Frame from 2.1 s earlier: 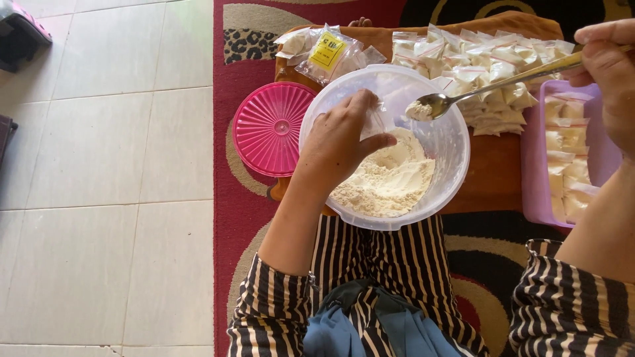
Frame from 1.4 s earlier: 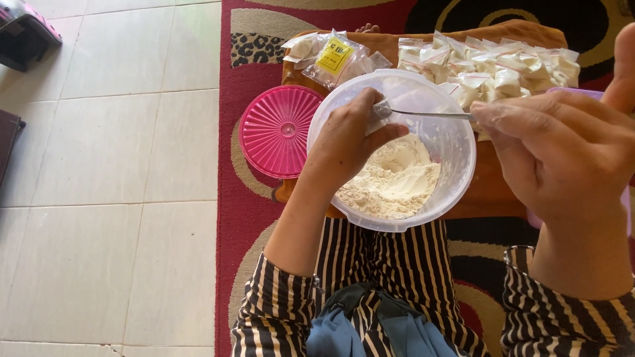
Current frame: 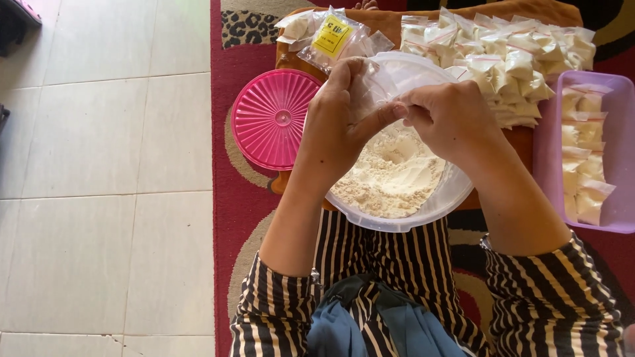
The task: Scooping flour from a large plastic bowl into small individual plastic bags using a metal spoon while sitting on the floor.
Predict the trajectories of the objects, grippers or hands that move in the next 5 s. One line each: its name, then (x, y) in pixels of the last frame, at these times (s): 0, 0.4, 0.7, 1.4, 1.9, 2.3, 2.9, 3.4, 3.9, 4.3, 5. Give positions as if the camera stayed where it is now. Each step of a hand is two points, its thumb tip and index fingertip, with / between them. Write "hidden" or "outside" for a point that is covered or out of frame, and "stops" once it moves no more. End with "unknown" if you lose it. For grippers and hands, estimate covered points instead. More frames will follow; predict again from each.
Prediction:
long metal spoon: hidden (406, 117) (428, 104) (503, 69) (448, 104) (522, 61) (452, 86) (407, 103) (484, 80) (500, 66) (453, 96)
small clear zip bag: (369, 93) (369, 96) (371, 96) (381, 107) (380, 103) (379, 95) (377, 96) (378, 95) (384, 106) (380, 109) (381, 100)
left hand: (404, 109)/(364, 67) (405, 112)/(368, 73) (402, 105)/(367, 75) (408, 131)/(382, 86) (405, 123)/(384, 88) (410, 116)/(372, 75) (413, 123)/(374, 74) (410, 117)/(378, 78) (411, 132)/(383, 95) (410, 137)/(381, 96) (412, 121)/(381, 83)
right hand: (405, 113)/(400, 100) (412, 101)/(409, 92) (471, 82)/(464, 70) (628, 19)/(621, 15) (514, 97)/(521, 113) (625, 63)/(601, 63) (409, 106)/(405, 89) (414, 96)/(411, 87) (578, 42)/(580, 34) (629, 22)/(614, 9) (526, 102)/(534, 111)

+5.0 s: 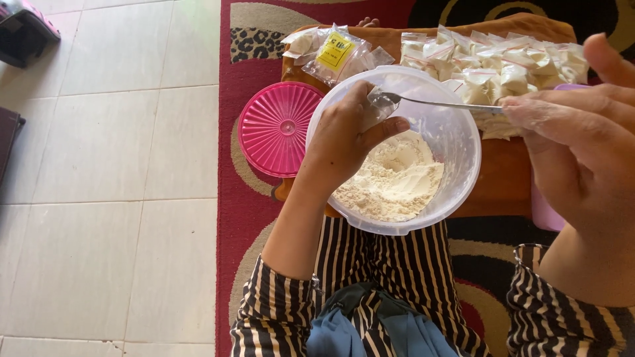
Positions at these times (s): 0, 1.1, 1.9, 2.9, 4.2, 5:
long metal spoon: (443, 104) hidden (498, 87) (490, 101) (412, 121) (511, 73)
small clear zip bag: (378, 108) (372, 102) (383, 121) (381, 113) (372, 105) (380, 117)
left hand: (407, 127)/(378, 93) (401, 120)/(375, 96) (410, 141)/(385, 105) (408, 130)/(386, 104) (403, 123)/(370, 84) (406, 139)/(383, 101)
right hand: (510, 109)/(516, 117) (403, 118)/(399, 109) (610, 50)/(596, 44) (598, 124)/(573, 128) (422, 111)/(421, 102) (629, 34)/(605, 43)

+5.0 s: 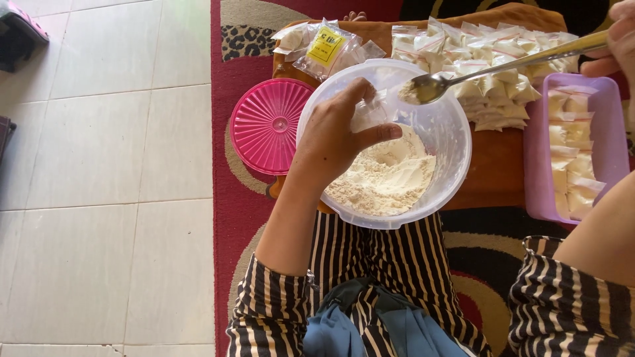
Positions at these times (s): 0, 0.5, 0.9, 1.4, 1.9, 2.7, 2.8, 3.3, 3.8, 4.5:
long metal spoon: (504, 67) (439, 100) (481, 70) (436, 93) (397, 114) (513, 72) (506, 72) (438, 107) (476, 90) (379, 140)
small clear zip bag: (373, 113) (369, 107) (364, 102) (362, 102) (362, 103) (373, 117) (372, 116) (372, 114) (362, 107) (362, 101)
left hand: (399, 134)/(376, 98) (400, 124)/(367, 80) (397, 116)/(364, 83) (396, 125)/(359, 84) (395, 125)/(361, 86) (403, 136)/(373, 109) (403, 136)/(373, 110) (401, 130)/(375, 104) (400, 125)/(361, 85) (393, 121)/(359, 83)
right hand: (618, 26)/(596, 36) (507, 105)/(526, 105) (565, 82)/(553, 75) (402, 108)/(396, 97) (405, 108)/(402, 99) (628, 11)/(599, 46) (623, 26)/(598, 36) (507, 114)/(517, 115) (527, 79)/(529, 68) (402, 115)/(401, 110)

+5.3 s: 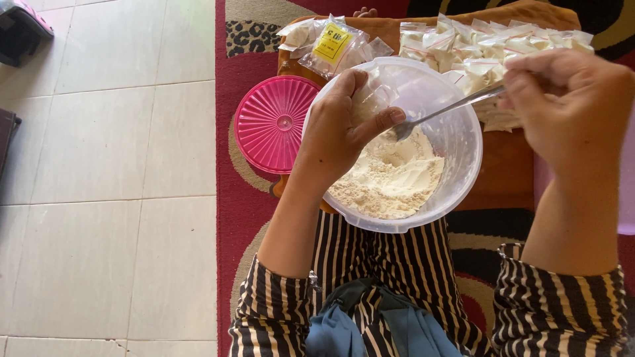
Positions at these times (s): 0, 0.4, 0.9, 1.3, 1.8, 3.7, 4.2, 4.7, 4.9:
long metal spoon: (451, 107) (476, 99) (509, 65) (454, 106) (472, 96) (508, 72) (454, 109) (529, 56) (418, 119)
small clear zip bag: (371, 99) (377, 105) (382, 112) (378, 112) (360, 95) (378, 114) (378, 117) (372, 103) (360, 89)
left hand: (403, 116)/(370, 82) (406, 123)/(375, 85) (408, 134)/(380, 98) (406, 129)/(380, 95) (389, 100)/(362, 83) (405, 134)/(378, 100) (405, 135)/(381, 105) (400, 111)/(376, 91) (386, 98)/(364, 81)
right hand: (513, 66)/(518, 62) (557, 57)/(561, 56) (634, 37)/(615, 16) (529, 103)/(541, 103) (546, 89)/(552, 75) (616, 28)/(597, 29) (548, 96)/(555, 91) (621, 124)/(594, 102) (469, 86)/(473, 78)

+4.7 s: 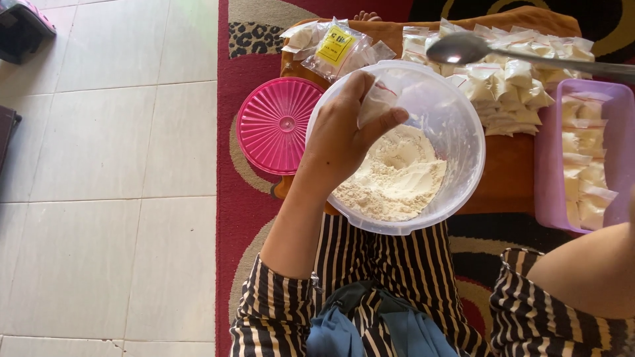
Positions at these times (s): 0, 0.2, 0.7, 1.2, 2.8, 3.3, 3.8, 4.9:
long metal spoon: (531, 59) (421, 120) (385, 140) (393, 135) (480, 112) (413, 111) hidden (463, 94)
small clear zip bag: (376, 103) (364, 89) (373, 99) (377, 97) (383, 114) (377, 109) (379, 105) (380, 113)
left hand: (404, 112)/(379, 91) (390, 99)/(368, 81) (403, 120)/(368, 79) (403, 115)/(372, 85) (409, 133)/(387, 99) (404, 124)/(373, 84) (407, 129)/(376, 93) (410, 134)/(379, 99)
right hand: (623, 127)/(596, 105) (471, 88)/(476, 79) (414, 121)/(411, 115) (419, 110)/(415, 103) (575, 129)/(570, 129) (438, 94)/(436, 82) (404, 125)/(411, 120) (533, 55)/(534, 54)

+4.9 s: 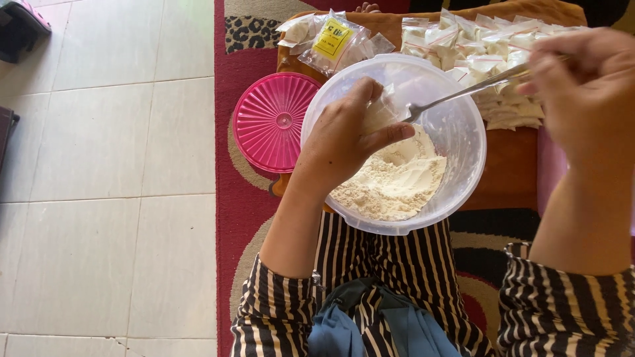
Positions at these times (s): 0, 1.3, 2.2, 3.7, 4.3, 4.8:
long metal spoon: (468, 90) (454, 86) (389, 134) (519, 70) (472, 112) (420, 116)
small clear zip bag: (383, 111) (370, 94) (367, 95) (381, 116) (377, 112) (372, 103)
left hand: (414, 133)/(382, 96) (402, 108)/(369, 80) (399, 114)/(363, 76) (409, 138)/(382, 102) (407, 129)/(380, 100) (403, 117)/(367, 87)
right hand: (542, 50)/(543, 48) (517, 69)/(522, 64) (407, 117)/(412, 116) outside/(625, 14) (577, 138)/(570, 124) (444, 93)/(444, 92)

